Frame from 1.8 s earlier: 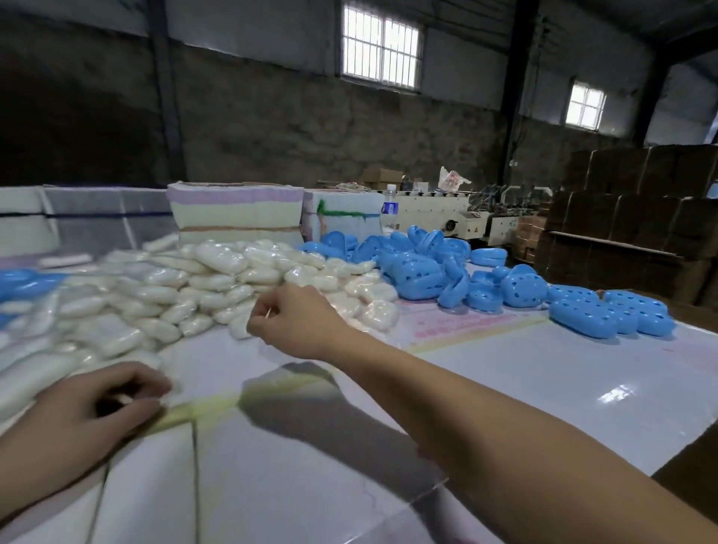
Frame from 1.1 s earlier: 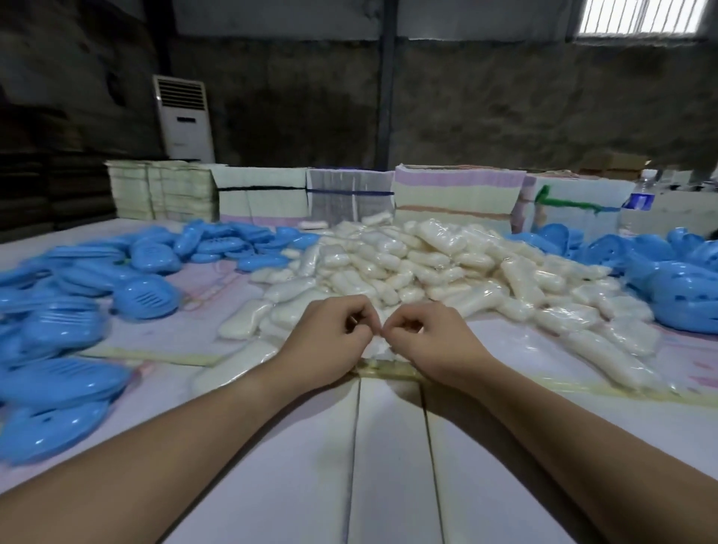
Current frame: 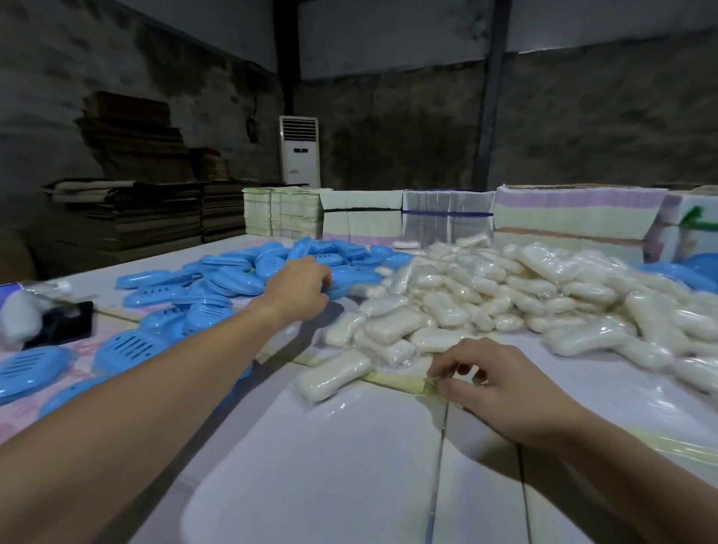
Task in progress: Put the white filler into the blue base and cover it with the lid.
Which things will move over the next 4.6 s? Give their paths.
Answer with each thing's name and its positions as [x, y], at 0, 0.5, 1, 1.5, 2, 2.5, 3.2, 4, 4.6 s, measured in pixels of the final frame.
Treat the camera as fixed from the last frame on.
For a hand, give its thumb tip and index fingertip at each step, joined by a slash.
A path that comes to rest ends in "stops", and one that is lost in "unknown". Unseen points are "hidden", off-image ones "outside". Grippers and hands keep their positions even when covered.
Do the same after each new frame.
blue slotted soap dish base: [334, 285] [493, 342] [505, 397] [469, 383] [463, 387] [471, 382] [480, 396] [481, 398] [512, 398]
white wrapped soap bar: hidden hidden hidden hidden hidden [547, 360] [483, 376] [480, 382] [509, 382]
left hand: [321, 293]/[324, 291] [452, 339]/[466, 338] [481, 407]/[465, 399] [457, 410]/[432, 395] [458, 415]/[437, 394] [471, 420]/[464, 355] [479, 417]/[474, 352] [475, 420]/[472, 361] [490, 417]/[498, 364]
right hand: [439, 382]/[426, 382] [512, 319]/[496, 308] [500, 357]/[489, 352] [464, 345]/[463, 323] [455, 358]/[458, 328] [567, 386]/[560, 347] [506, 396]/[498, 362] [523, 390]/[511, 371] [544, 386]/[534, 376]

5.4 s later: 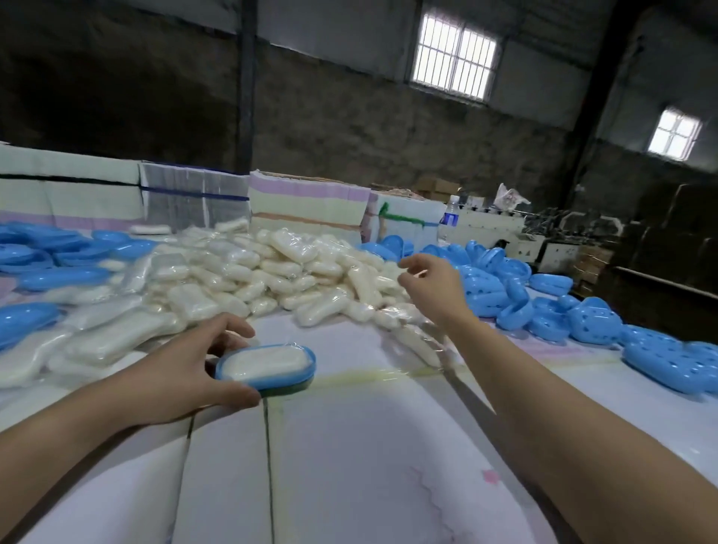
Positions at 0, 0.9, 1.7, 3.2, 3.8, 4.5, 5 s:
blue slotted soap dish base: [267, 378] [267, 377] [273, 379] [265, 381] [259, 333] [262, 342] [273, 327]
blue lid with heart holes: [515, 314] [506, 313] [281, 339] [260, 359] [261, 322] [262, 332] [274, 315]
left hand: [253, 404]/[254, 339] [245, 420]/[251, 336] [257, 401]/[249, 295] [260, 394]/[270, 325] [260, 332]/[261, 313] [262, 339]/[268, 314] [266, 335]/[258, 304]
right hand: [402, 276]/[396, 265] [501, 311]/[509, 316] [322, 310]/[327, 338] [270, 372]/[259, 334] [276, 326]/[270, 307] [271, 334]/[262, 308] [283, 341]/[275, 314]

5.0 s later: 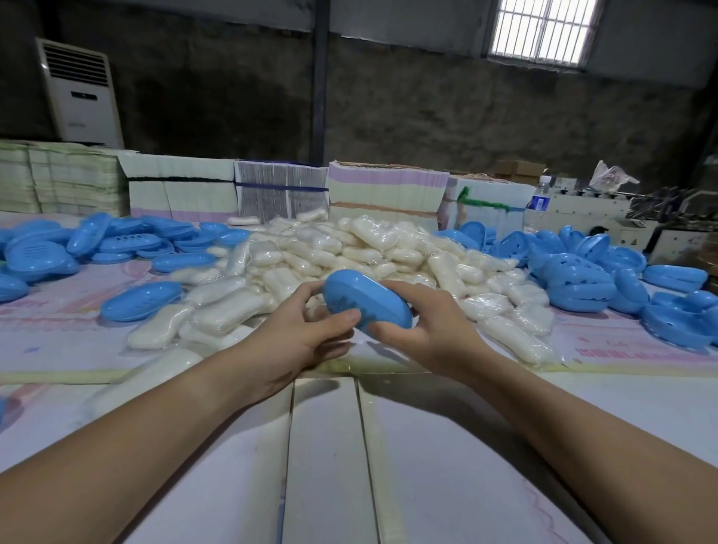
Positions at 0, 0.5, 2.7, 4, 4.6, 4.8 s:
blue slotted soap dish base: [363, 310] [368, 342] hidden hidden hidden hidden
blue lid with heart holes: [369, 297] [372, 326] hidden hidden hidden hidden
blue slotted soap dish base: [141, 301] [141, 301] hidden [149, 292] [334, 314] [327, 342]
left hand: [358, 317]/[347, 288] [364, 347]/[363, 298] [337, 347]/[343, 340] [137, 302]/[131, 306] [326, 340]/[323, 340] [316, 352]/[315, 353]
right hand: [374, 323]/[365, 297] [370, 336]/[351, 300] [456, 302]/[445, 305] [316, 335]/[305, 339] [376, 281]/[365, 270] [362, 296]/[351, 286]

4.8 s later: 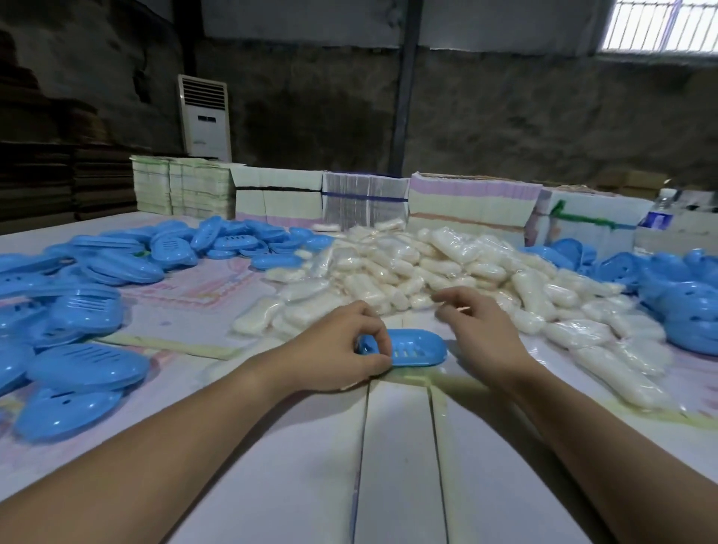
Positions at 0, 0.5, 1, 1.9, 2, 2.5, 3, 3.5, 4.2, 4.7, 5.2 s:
blue slotted soap dish base: [404, 349] [399, 348] [407, 354] [404, 365] [404, 366] [429, 370] [431, 369] [427, 367] [439, 366] stops
white wrapped soap bar: [314, 310] [330, 305] [349, 303] [402, 352] [401, 351] [429, 356] [433, 354] [430, 354] [445, 353] stops
blue lid with heart holes: hidden hidden hidden hidden hidden hidden [715, 312] [684, 310] [686, 321] [667, 326] [655, 329]
left hand: [390, 358]/[391, 358] [344, 309]/[334, 287] [350, 317]/[336, 285] [398, 373]/[388, 321] [397, 375]/[388, 324] [420, 380]/[412, 335] [420, 383]/[416, 339] [410, 385]/[400, 334] [424, 386]/[419, 338] [423, 386]/[425, 337] [427, 381]/[421, 333]
right hand: [440, 308]/[429, 297] [425, 343]/[410, 333] [435, 331]/[416, 319] [435, 348]/[427, 335] [433, 349]/[426, 340] [446, 315]/[437, 309] [641, 307]/[651, 276] [659, 341]/[691, 294] [664, 357]/[693, 299] [648, 332]/[678, 308] [641, 333]/[657, 317]

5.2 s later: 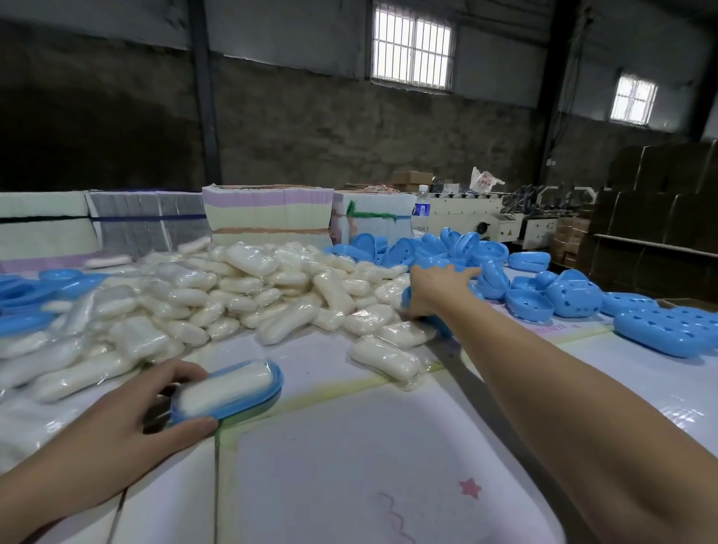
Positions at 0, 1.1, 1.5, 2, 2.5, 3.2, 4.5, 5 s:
blue slotted soap dish base: [229, 400] [223, 410] [222, 413] [222, 414] [225, 417] [224, 415] [224, 388] [472, 294]
blue lid with heart holes: [417, 298] [222, 350] [212, 374] [211, 384] [212, 395] [211, 393] [213, 372] [474, 282]
left hand: [204, 432]/[207, 371] [198, 435]/[190, 352] [205, 424]/[200, 363] [205, 408]/[198, 352] [208, 423]/[203, 362] [209, 424]/[201, 360] [207, 404]/[202, 344] [195, 401]/[195, 349]
right hand: [411, 304]/[420, 288] [266, 333]/[258, 318] [243, 379]/[224, 344] [233, 388]/[224, 351] [229, 403]/[213, 365] [232, 407]/[218, 363] [222, 389]/[206, 348] [463, 295]/[468, 277]

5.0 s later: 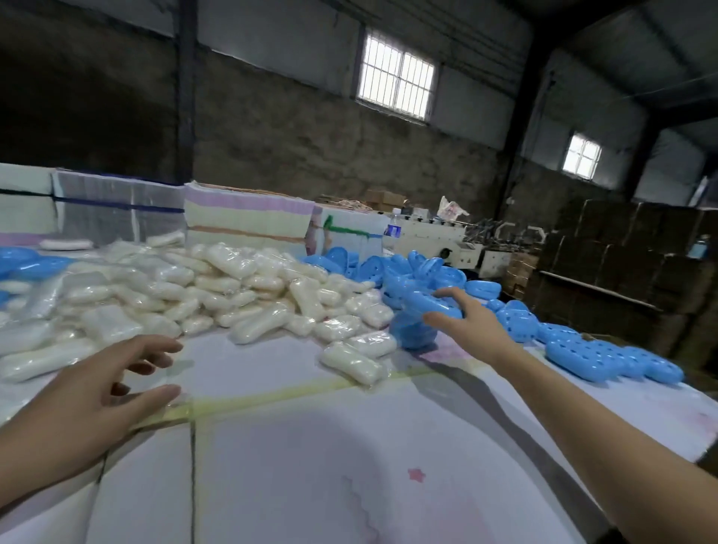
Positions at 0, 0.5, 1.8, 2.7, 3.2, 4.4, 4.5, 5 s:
blue slotted soap dish base: [431, 313] hidden [574, 368] hidden hidden hidden hidden hidden
blue lid with heart holes: [433, 303] hidden [576, 357] hidden hidden hidden hidden hidden
blue slotted soap dish base: hidden hidden hidden hidden hidden [49, 280] [85, 303] [133, 370]

